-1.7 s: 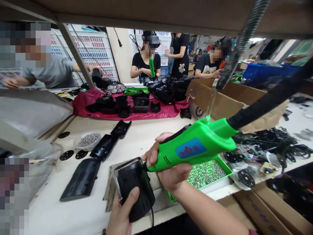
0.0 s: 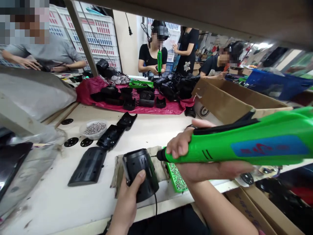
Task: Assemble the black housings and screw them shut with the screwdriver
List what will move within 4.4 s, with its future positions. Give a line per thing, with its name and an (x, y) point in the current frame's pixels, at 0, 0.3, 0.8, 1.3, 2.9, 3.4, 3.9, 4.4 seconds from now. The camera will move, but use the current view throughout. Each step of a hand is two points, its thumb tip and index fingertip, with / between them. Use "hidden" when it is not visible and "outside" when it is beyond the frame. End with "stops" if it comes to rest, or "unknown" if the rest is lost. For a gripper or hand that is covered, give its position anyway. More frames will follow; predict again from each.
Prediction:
green electric screwdriver: (240, 144) (203, 138) (257, 171) (236, 164) (184, 186) (242, 145) (200, 132) (221, 140)
left hand: (143, 167)/(138, 162) (143, 166)/(136, 161) (139, 165)/(135, 159) (137, 165)/(134, 160) (141, 167)/(139, 162) (138, 170)/(133, 163) (141, 169)/(129, 163) (139, 178)/(131, 167)
right hand: (266, 168)/(194, 123) (206, 152)/(172, 131) (285, 210)/(198, 149) (264, 200)/(191, 147) unknown

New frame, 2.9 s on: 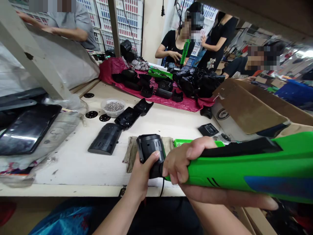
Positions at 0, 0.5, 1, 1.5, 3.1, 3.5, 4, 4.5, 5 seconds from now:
green electric screwdriver: (247, 168) outside (234, 129) (262, 141) (238, 136) (252, 134) (236, 131) (241, 125) (247, 128)
black housing cover with bracket: (151, 154) (151, 160) (150, 159) (148, 158) hidden (145, 161) (147, 162) (143, 156) (145, 159)
black housing half with motor and cord: (151, 161) (151, 166) (150, 164) (147, 163) hidden (144, 165) (146, 167) (144, 161) (149, 163)
left hand: (157, 150)/(152, 146) (153, 152)/(146, 146) (155, 153)/(142, 145) (152, 160)/(143, 149) unknown

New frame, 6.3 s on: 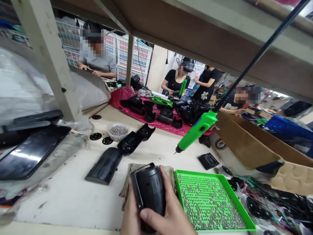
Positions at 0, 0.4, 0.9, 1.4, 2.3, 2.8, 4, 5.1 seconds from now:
black housing cover with bracket: (150, 194) (154, 195) (162, 189) (165, 181) (156, 159) stops
left hand: (135, 179)/(149, 175) (137, 176)/(151, 176) (133, 176)/(150, 174) (132, 177)/(149, 175) (135, 183)/(144, 180) (135, 176)/(149, 176) (135, 174)/(147, 175) (128, 175)/(143, 173)
right hand: (144, 215)/(161, 167) (147, 206)/(162, 168) (160, 193)/(161, 166) (162, 184)/(163, 159) (154, 173)/(148, 170) (153, 168)/(152, 170) (157, 172)/(153, 169) (152, 171)/(146, 175)

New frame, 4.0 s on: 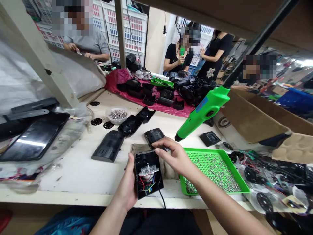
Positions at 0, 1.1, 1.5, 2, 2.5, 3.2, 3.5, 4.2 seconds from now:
black housing half with motor and cord: (148, 174) (146, 174) (145, 174) (145, 173) (143, 172) (141, 159) (141, 156) (140, 156)
clear plastic lens disc: (146, 152) (145, 154) (144, 153) (143, 152) (137, 151) (137, 142) stops
left hand: (136, 152)/(149, 153) (130, 153)/(144, 151) (130, 152)/(145, 151) (130, 152)/(146, 151) (126, 154)/(145, 151) (135, 165)/(128, 151) (142, 178)/(148, 167) (140, 175)/(142, 167)
right hand: (156, 149)/(152, 146) (151, 148)/(146, 153) (153, 150)/(148, 155) (151, 153)/(147, 152) (158, 163)/(155, 153) (149, 176)/(152, 158) (147, 181)/(151, 159) (157, 189)/(153, 177)

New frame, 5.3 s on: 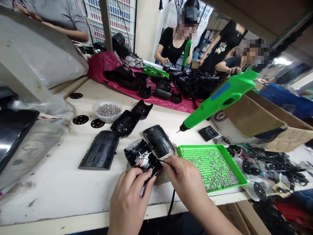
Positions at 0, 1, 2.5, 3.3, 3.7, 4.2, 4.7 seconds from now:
clear plastic lens disc: (134, 145) (136, 143) (139, 142) (140, 142) stops
left hand: (150, 177)/(151, 171) (151, 178)/(152, 172) (137, 185)/(144, 173) (141, 183)/(145, 171) (143, 183)/(148, 171) (139, 185)/(148, 175) (137, 186)/(148, 174)
right hand: (167, 162)/(164, 164) (164, 173)/(160, 176) (153, 204)/(159, 171) (150, 206)/(158, 171) (158, 204)/(160, 172) (163, 163)/(157, 160) (155, 156)/(156, 161)

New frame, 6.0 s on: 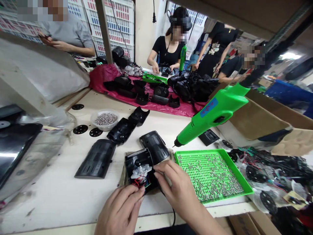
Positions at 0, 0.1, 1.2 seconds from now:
right hand: (158, 172)/(153, 170) (157, 172)/(152, 168) (155, 172)/(149, 164)

